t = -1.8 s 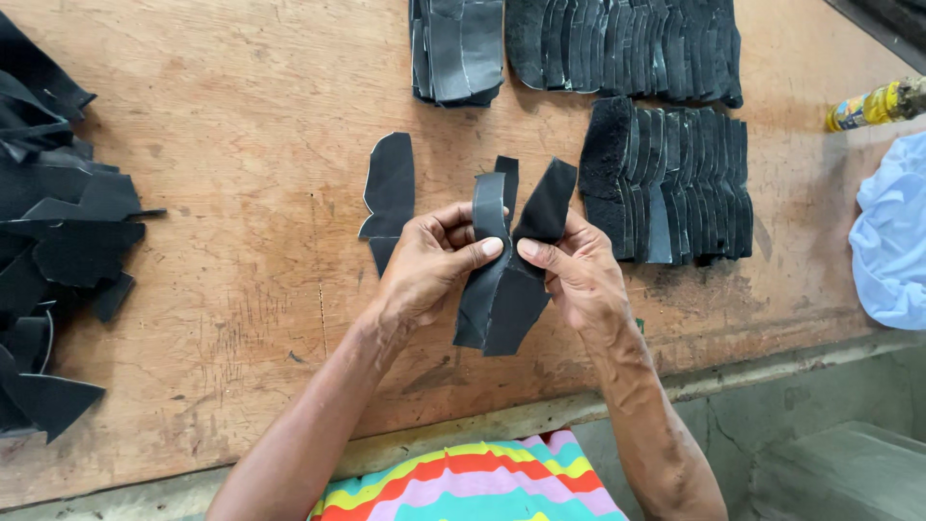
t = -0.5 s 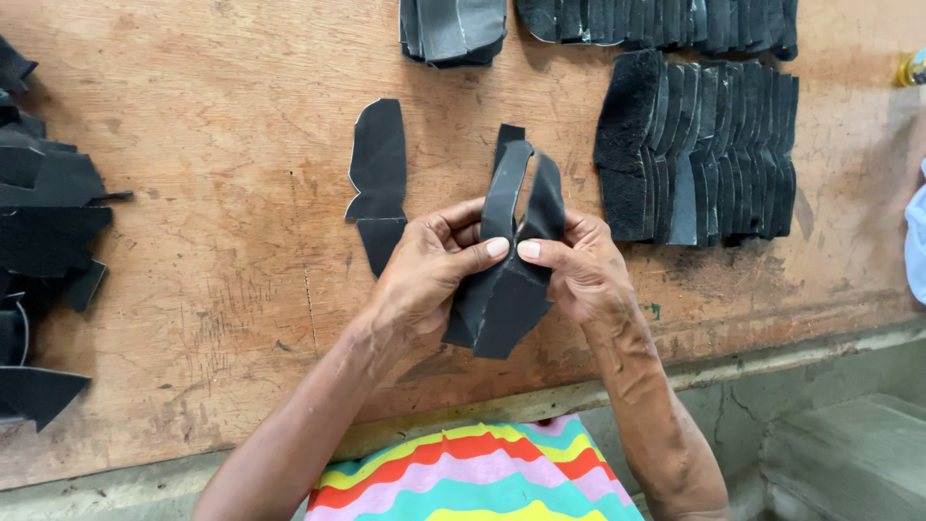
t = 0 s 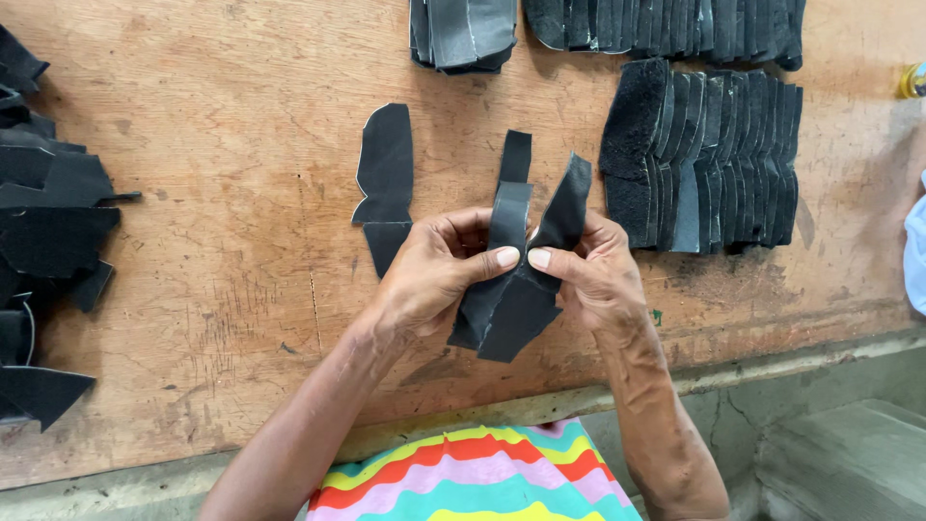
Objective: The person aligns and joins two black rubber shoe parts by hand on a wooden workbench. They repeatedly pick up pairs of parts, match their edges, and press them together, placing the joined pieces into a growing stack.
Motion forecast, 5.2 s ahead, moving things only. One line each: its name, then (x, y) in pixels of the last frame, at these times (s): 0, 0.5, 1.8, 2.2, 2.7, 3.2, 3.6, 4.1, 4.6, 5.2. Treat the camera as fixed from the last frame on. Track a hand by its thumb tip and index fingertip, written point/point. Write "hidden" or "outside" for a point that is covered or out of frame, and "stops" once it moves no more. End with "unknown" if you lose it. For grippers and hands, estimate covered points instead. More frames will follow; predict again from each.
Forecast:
black two-piece rubber shoe part: (519, 274) (518, 270) (519, 258) (522, 255) (521, 256) (515, 257) (516, 254) (512, 256) stops
left hand: (514, 256)/(523, 226) (516, 247)/(522, 217) (512, 245)/(512, 213) (511, 245)/(515, 213) (512, 241)/(513, 210) (512, 243)/(512, 207) (508, 234)/(509, 209) (509, 235)/(509, 207) stops

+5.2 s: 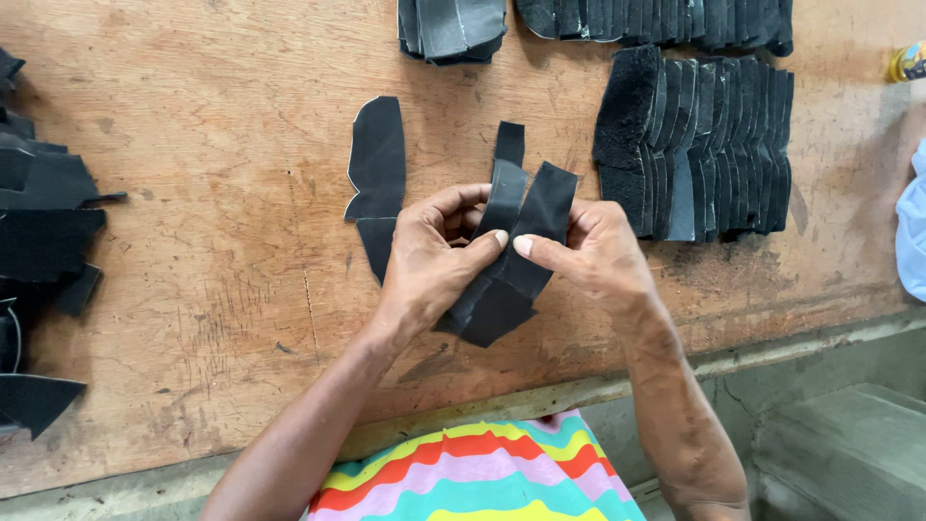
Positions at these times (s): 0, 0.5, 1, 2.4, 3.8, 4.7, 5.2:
right hand: (523, 244)/(516, 221) (525, 241)/(522, 212) (523, 234)/(522, 206) (526, 230)/(519, 205) (528, 226)/(520, 206) stops

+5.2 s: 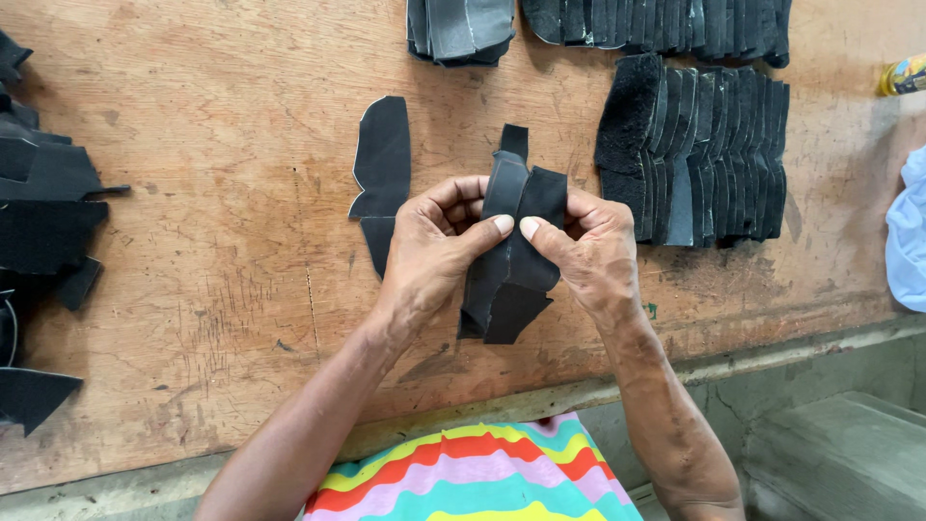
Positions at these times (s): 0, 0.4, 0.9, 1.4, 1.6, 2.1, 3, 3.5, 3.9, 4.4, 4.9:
left hand: (508, 223)/(506, 188) (506, 219)/(503, 186) (496, 203)/(493, 183) (495, 201)/(493, 169) (498, 203)/(498, 170) (501, 223)/(499, 193) (507, 229)/(507, 195) (503, 225)/(504, 195) (503, 219)/(504, 187) stops

